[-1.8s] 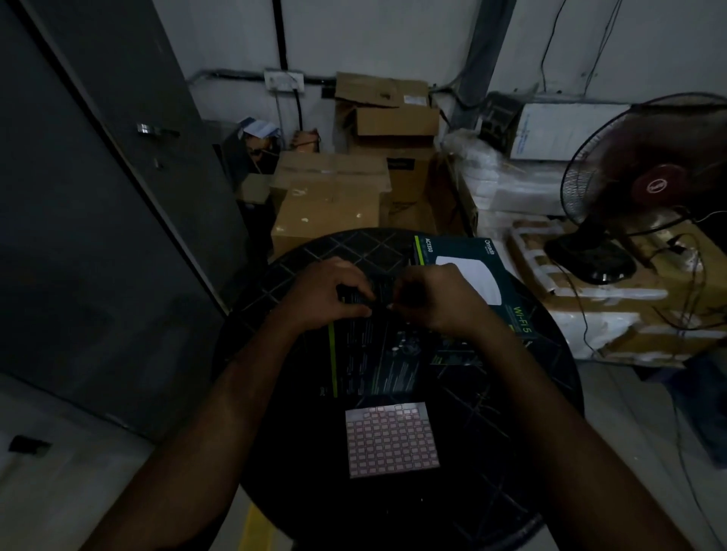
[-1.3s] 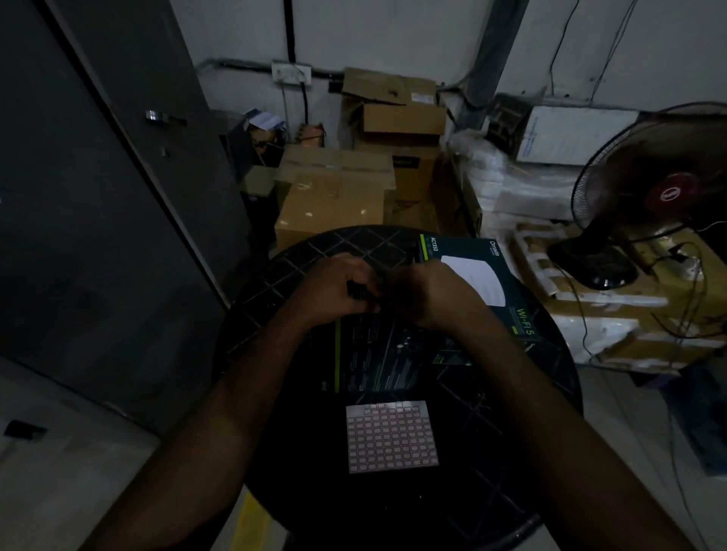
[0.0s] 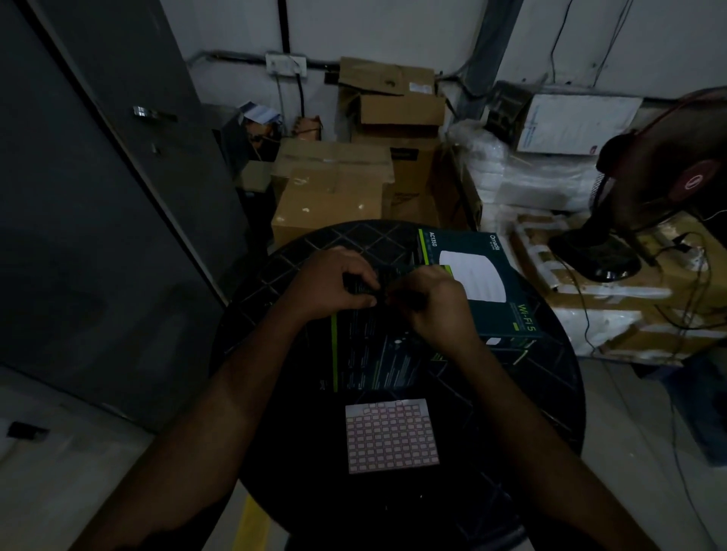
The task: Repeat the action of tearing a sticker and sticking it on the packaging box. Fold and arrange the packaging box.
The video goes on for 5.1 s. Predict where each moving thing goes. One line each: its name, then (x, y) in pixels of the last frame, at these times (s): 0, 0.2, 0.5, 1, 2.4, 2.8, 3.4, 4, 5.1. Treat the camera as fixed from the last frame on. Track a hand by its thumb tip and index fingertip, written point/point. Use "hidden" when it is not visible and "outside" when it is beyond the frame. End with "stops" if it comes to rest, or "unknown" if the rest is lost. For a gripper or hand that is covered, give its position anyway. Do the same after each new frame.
dark green Omada Wi-Fi box: (373, 334) (375, 334) (376, 335) (375, 335) (379, 330) (379, 330) (386, 332) (369, 316) (357, 346)
left hand: (377, 304)/(378, 289) (376, 305)/(377, 290) (378, 304)/(381, 292) (362, 299)/(361, 292) (307, 296)/(310, 292) (310, 295)/(313, 287) (400, 323)/(391, 268) (372, 310)/(369, 252) (349, 345)/(360, 298)
right hand: (393, 304)/(390, 293) (393, 303)/(387, 292) (393, 300)/(391, 291) (410, 299)/(408, 289) (458, 296)/(457, 295) (445, 299)/(440, 295) (416, 304)/(410, 289) (412, 365)/(435, 286) (361, 353)/(364, 303)

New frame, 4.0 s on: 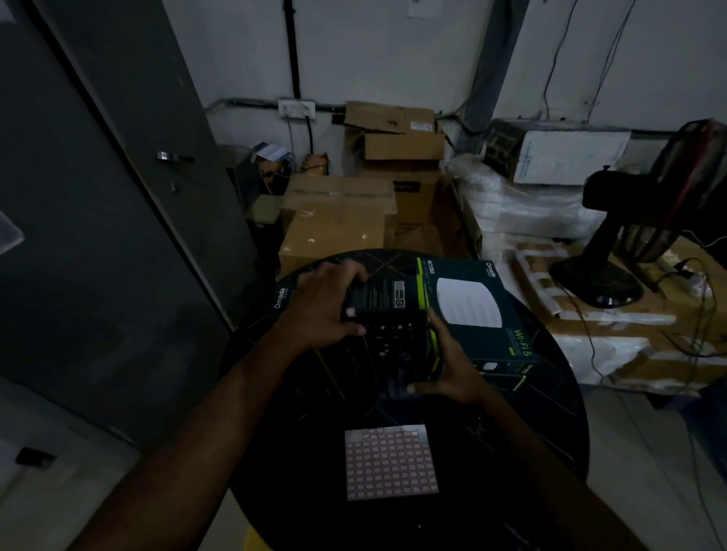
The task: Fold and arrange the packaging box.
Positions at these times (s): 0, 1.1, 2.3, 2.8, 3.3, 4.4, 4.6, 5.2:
dark green Omada Wi-Fi box: (363, 339) (355, 369) (386, 351) (357, 357) (336, 357) (341, 352) (343, 350) (346, 344)
left hand: (365, 332)/(362, 279) (347, 368)/(358, 322) (370, 322)/(361, 269) (312, 310)/(310, 289) (286, 316)/(291, 309) (281, 321)/(286, 303) (310, 340)/(301, 306) (355, 356)/(364, 302)
right hand: (405, 387)/(427, 310) (357, 376)/(361, 328) (366, 311)/(358, 273) (320, 302)/(315, 292) (304, 316)/(303, 305) (404, 322)/(397, 309) (407, 321)/(403, 311) (409, 414)/(409, 402)

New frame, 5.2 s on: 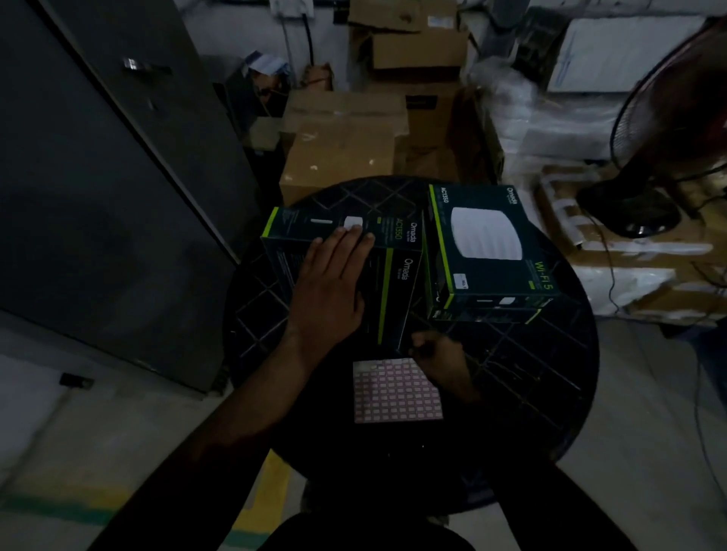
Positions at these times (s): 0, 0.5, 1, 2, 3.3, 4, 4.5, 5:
dark green Omada Wi-Fi box: (346, 281) (350, 275) (351, 256) (351, 249) (352, 254) (348, 273) (332, 282) (326, 284)
sheet of pink stickers: (396, 391) (395, 391) (383, 338) (372, 296) (374, 295) (386, 383) stops
small pink sticker: hidden hidden hidden hidden hidden (410, 344) (354, 237) hidden
left hand: (356, 293)/(365, 235) (365, 296)/(367, 228) (374, 271)/(379, 259) (374, 260)/(376, 254) (370, 269)/(371, 251) (338, 269)/(358, 226) (324, 247)/(333, 237) (324, 256)/(332, 251)
right hand: (415, 348)/(416, 337) (407, 394)/(420, 361) (389, 340)/(396, 300) (392, 269)/(396, 248) (406, 278)/(404, 284) (415, 346)/(416, 352) (365, 234)/(357, 236) (346, 250)/(355, 242)

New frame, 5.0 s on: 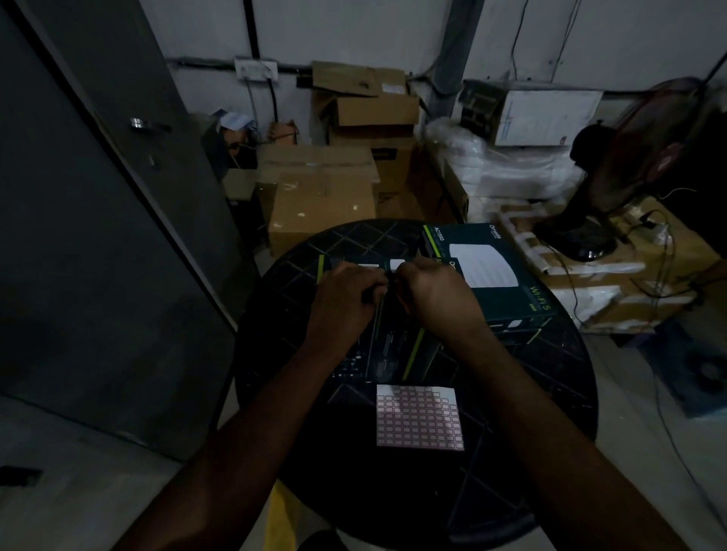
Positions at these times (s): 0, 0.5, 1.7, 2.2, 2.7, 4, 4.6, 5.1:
dark green Omada Wi-Fi box: (384, 320) (383, 319) (386, 319) (390, 318) (391, 317) (392, 319) (371, 294) (391, 285)
left hand: (379, 294)/(387, 288) (379, 286)/(387, 280) (380, 293)/(385, 285) (384, 292)/(389, 281) (370, 288)/(373, 280) (299, 265)/(308, 278) (323, 307)/(309, 305) (346, 331)/(353, 281)
right hand: (400, 287)/(407, 279) (400, 292)/(402, 284) (404, 298)/(402, 278) (403, 286)/(404, 283) (412, 286)/(409, 281) (472, 263)/(440, 277) (435, 319)/(450, 306) (415, 334)/(430, 274)

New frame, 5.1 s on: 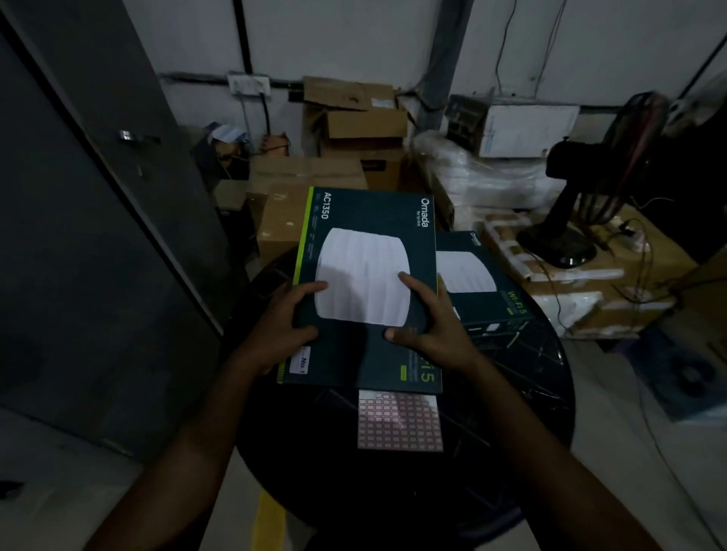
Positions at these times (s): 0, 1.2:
dark green Omada Wi-Fi box: (363, 289) (476, 257)
left hand: (320, 333)/(327, 285) (486, 279)/(458, 256)
right hand: (386, 335)/(402, 278) (496, 279)/(488, 254)

